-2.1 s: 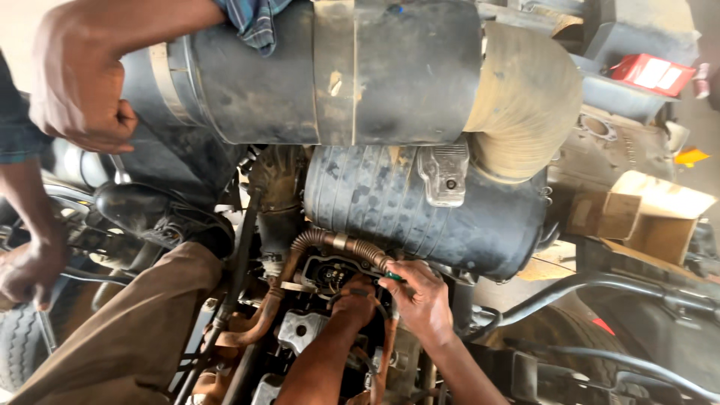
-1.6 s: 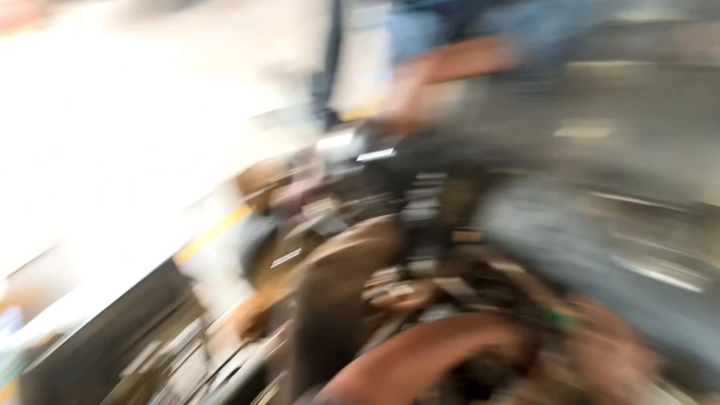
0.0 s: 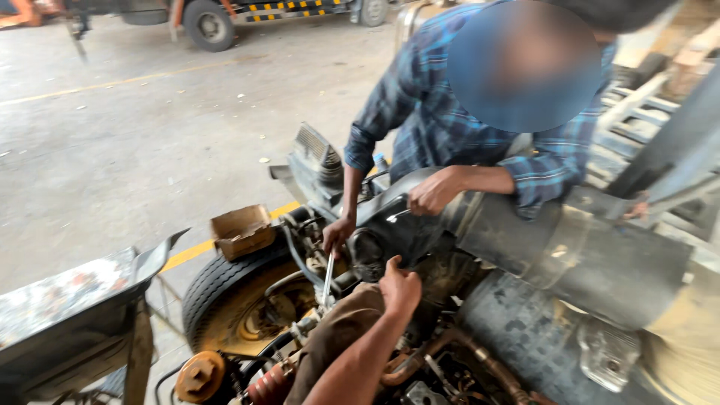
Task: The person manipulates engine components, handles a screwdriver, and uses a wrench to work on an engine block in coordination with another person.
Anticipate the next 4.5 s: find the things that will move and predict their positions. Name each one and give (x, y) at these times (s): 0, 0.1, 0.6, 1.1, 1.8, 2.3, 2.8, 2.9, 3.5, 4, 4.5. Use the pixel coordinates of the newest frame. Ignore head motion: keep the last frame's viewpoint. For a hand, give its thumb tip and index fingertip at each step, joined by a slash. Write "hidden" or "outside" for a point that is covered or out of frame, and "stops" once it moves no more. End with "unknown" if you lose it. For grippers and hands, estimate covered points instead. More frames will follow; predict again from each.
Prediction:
silver double-ended ring wrench: (405, 211) (405, 211) (398, 278) (408, 297) (435, 341) (436, 404) (409, 364) (417, 367) (436, 394) stops
left hand: (411, 278)/(399, 259) (410, 278)/(403, 261) (409, 301)/(402, 284) (426, 298)/(428, 293) (432, 354)/(430, 352) (425, 403)/(428, 403) (419, 373)/(421, 374) (419, 369)/(426, 372) (434, 400)/(443, 400) stops
right hand: (513, 377)/(530, 370) (518, 380)/(536, 373) outside/(575, 403) (536, 400)/(556, 396) outside outside outside outside outside outside outside

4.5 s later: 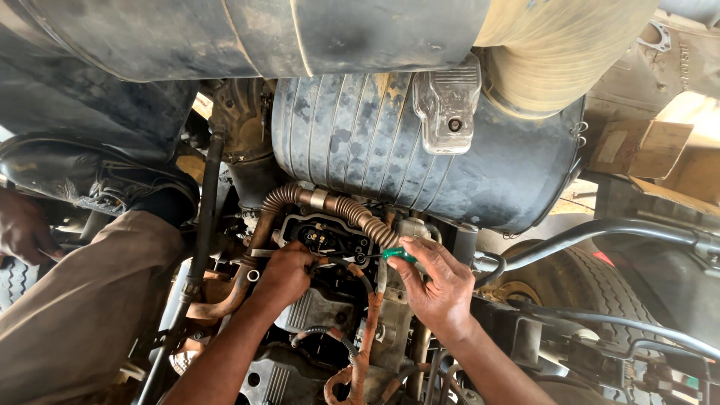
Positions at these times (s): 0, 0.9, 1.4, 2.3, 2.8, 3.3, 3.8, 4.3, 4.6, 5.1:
silver double-ended ring wrench: (308, 268) (312, 266) (312, 266) (311, 254) (312, 250) (315, 248) stops
green-handled screwdriver: (396, 254) (364, 280) (384, 258) (382, 253) (383, 251) (381, 257) (375, 254) hidden hidden hidden
left hand: (304, 272)/(318, 261) (304, 271)/(318, 262) (307, 270)/(319, 257) (314, 253)/(295, 260) (316, 248)/(297, 249) (317, 246)/(296, 248) (320, 245)/(303, 244) (320, 247)/(297, 247) stops
right hand: (393, 260)/(405, 238) (354, 307)/(362, 288) (382, 265)/(387, 243) (376, 261)/(381, 234) (378, 258)/(383, 234) (381, 262)/(383, 241) (386, 229)/(377, 251) (384, 228)/(382, 253) (386, 224)/(382, 249) (393, 227)/(391, 251)

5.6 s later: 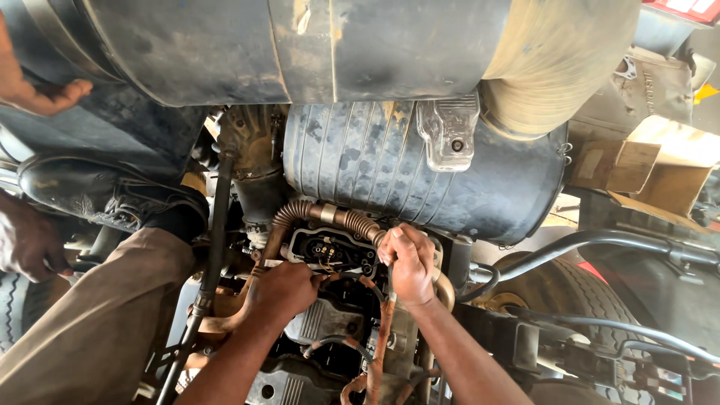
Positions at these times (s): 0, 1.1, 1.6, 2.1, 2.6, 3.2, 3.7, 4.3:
silver double-ended ring wrench: (316, 277) (312, 271) (309, 267) (307, 267) (310, 267) (269, 264) (448, 312) (460, 296)
green-handled screwdriver: hidden hidden hidden hidden hidden outside (449, 367) (450, 345)
thin metal feeler gauge: (276, 263) (276, 263) (276, 263) (276, 263) (276, 263) (276, 263) (306, 275) (313, 267)
left hand: (319, 279)/(304, 287) (297, 260)/(286, 267) (294, 255)/(286, 262) (293, 257)/(287, 262) (307, 252)/(287, 261) (254, 265)/(231, 278) (288, 277)/(290, 265) (297, 273)/(306, 271)
right hand: (401, 230)/(395, 255) (392, 233)/(388, 257) (392, 239)/(389, 260) (398, 241)/(396, 266) (389, 229)/(384, 247) (390, 354)/(384, 360) (450, 298)/(430, 315) (464, 282)/(443, 294)

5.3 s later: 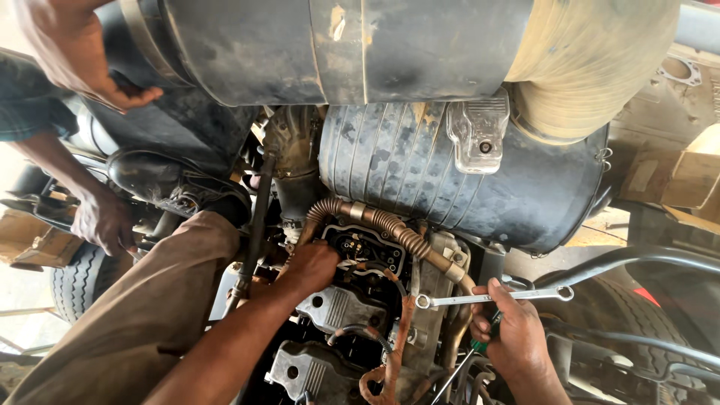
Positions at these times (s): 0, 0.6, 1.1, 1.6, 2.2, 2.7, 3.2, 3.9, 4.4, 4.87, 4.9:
left hand: (323, 269)/(325, 269) (325, 263)/(326, 265) (333, 267)/(332, 263) (329, 264)/(331, 263) (330, 262)/(331, 261) (320, 262)/(324, 264) (322, 267)/(322, 267) (317, 269)/(319, 267) (319, 265)/(329, 265) (319, 264)/(344, 262) (319, 263)/(344, 262)

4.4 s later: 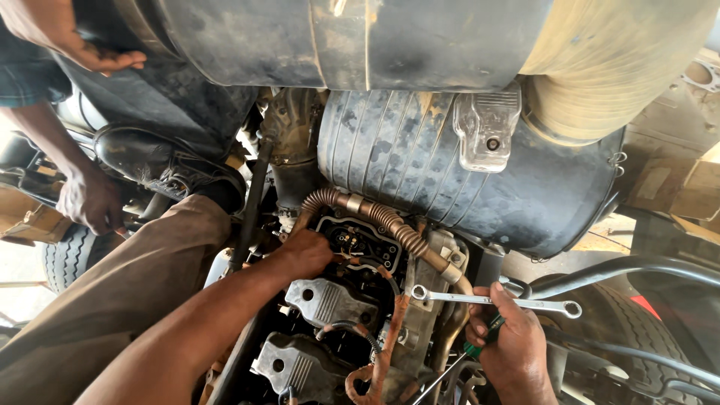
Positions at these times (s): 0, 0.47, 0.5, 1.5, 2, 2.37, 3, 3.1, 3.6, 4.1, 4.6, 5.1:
left hand: (317, 260)/(327, 261) (316, 260)/(342, 259) (316, 259)/(342, 258) (312, 268)/(333, 265) (306, 267)/(335, 259) (322, 271)/(319, 265) (321, 261)/(320, 264) (323, 261)/(323, 264) (318, 262)/(320, 261) (315, 262)/(313, 258) (319, 262)/(316, 263) (321, 259)/(323, 261)

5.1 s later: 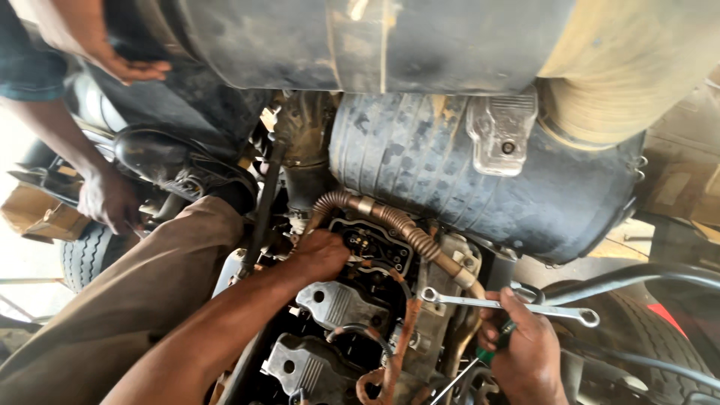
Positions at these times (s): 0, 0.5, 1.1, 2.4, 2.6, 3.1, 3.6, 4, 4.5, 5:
green-handled screwdriver: (485, 354) (482, 356) (485, 361) (481, 357) (481, 360) (479, 357) (480, 359) (480, 357) (484, 354) (506, 327)
thin metal feeler gauge: (353, 259) (353, 259) (353, 260) (325, 243) (348, 229) hidden hidden hidden hidden hidden
left hand: (331, 260)/(333, 262) (331, 263)/(334, 262) (333, 263)/(332, 262) (302, 256)/(324, 251) (316, 234)/(332, 222) (346, 224)/(347, 225) (356, 222)/(355, 222) (349, 229)/(349, 227) (355, 222)/(354, 223) (353, 225)/(352, 225)

